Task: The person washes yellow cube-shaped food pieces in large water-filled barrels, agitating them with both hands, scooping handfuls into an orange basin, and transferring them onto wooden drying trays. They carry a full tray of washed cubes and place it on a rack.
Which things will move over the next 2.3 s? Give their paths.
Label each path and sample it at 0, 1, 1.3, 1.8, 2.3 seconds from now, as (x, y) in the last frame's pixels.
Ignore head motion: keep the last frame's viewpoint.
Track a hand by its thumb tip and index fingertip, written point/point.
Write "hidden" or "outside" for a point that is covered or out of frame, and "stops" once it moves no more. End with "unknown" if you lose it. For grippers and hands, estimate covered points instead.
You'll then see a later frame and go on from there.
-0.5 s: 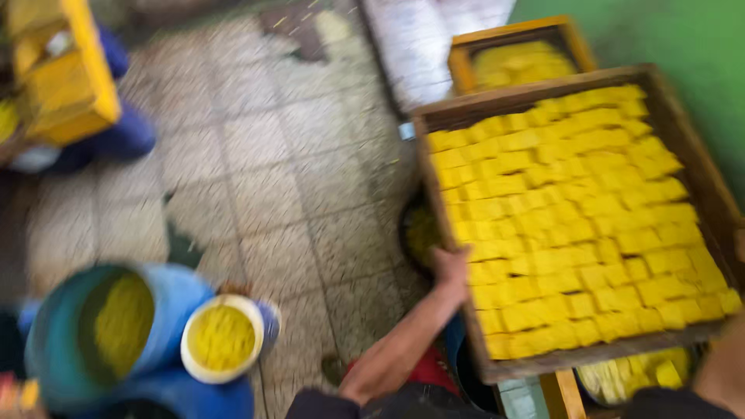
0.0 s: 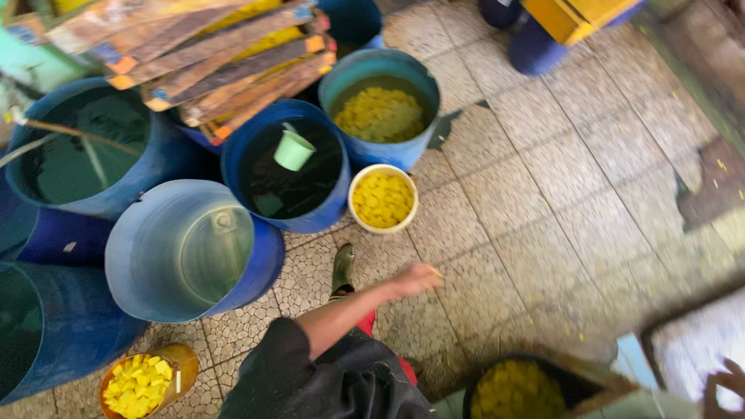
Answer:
wooden tray of yellow cubes: (134, 17) outside (231, 71) (351, 151) outside
left hand: (436, 283)/(435, 283) (118, 102)/(112, 94) (107, 98)/(117, 95) unknown
right hand: (681, 341)/(696, 331) outside (384, 75)/(388, 78) (452, 275)/(484, 233) outside

